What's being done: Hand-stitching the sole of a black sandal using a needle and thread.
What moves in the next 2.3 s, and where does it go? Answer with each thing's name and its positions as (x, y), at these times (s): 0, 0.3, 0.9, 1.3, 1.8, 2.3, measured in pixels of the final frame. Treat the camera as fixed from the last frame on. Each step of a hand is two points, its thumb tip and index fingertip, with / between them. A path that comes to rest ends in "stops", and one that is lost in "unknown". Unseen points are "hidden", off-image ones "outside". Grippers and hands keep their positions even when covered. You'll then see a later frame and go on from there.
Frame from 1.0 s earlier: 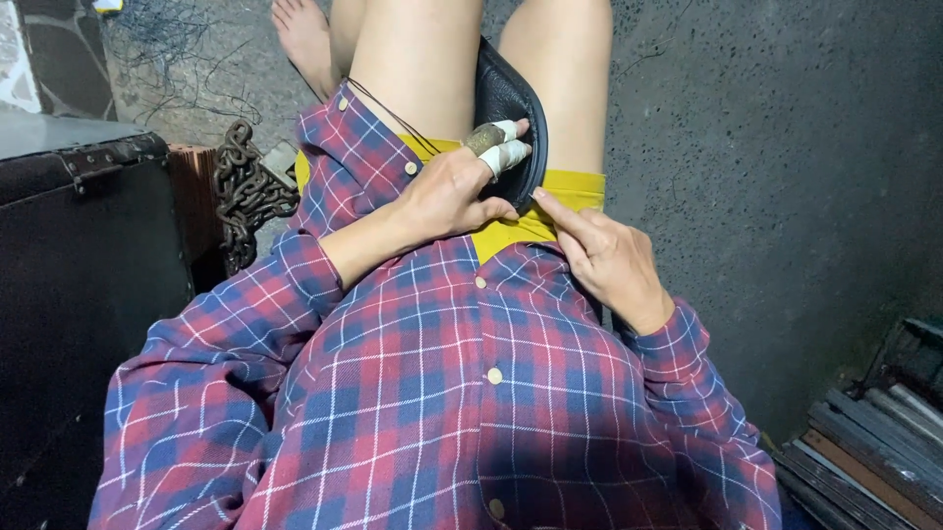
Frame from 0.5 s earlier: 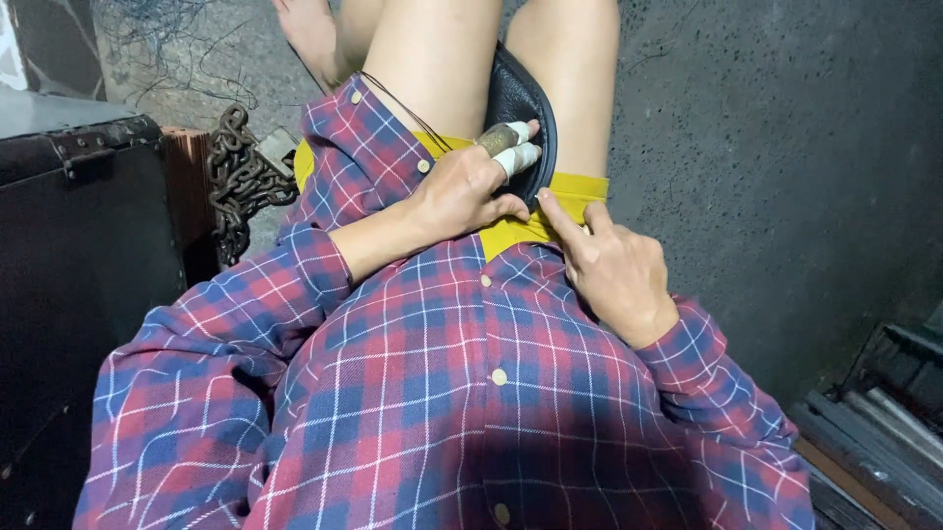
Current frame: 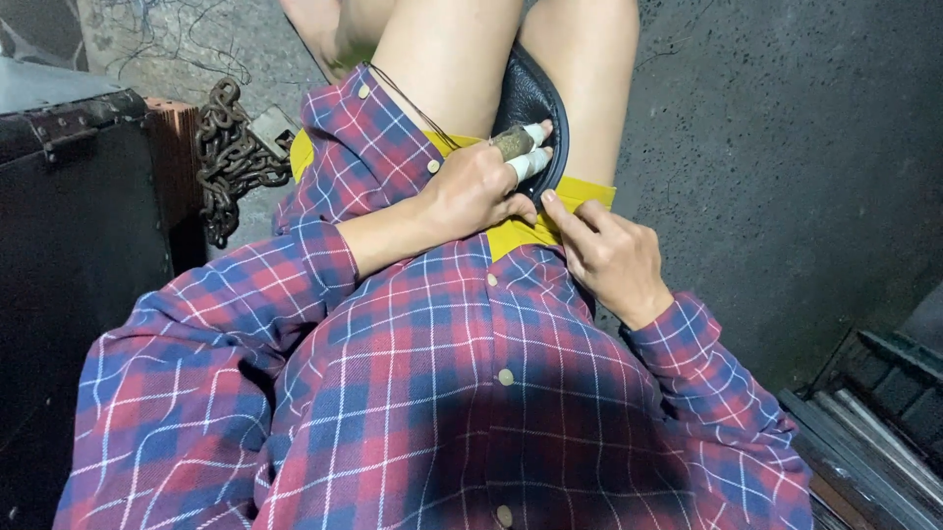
metal stitching needle: hidden hidden (534, 184) (530, 188) (525, 189) (589, 232)
black thread: (420, 112) (420, 112) (397, 116) (380, 89) (375, 88) (558, 220)
left hand: (545, 217)/(540, 153) (552, 223)/(538, 156) (503, 211)/(472, 205) (514, 214)/(494, 208) (506, 190)/(495, 188) (522, 198)/(524, 175)
right hand: (569, 227)/(548, 205) (560, 216)/(548, 200) (559, 216)/(550, 199) (558, 220)/(545, 200) (556, 221)/(540, 200) (617, 271)/(585, 230)

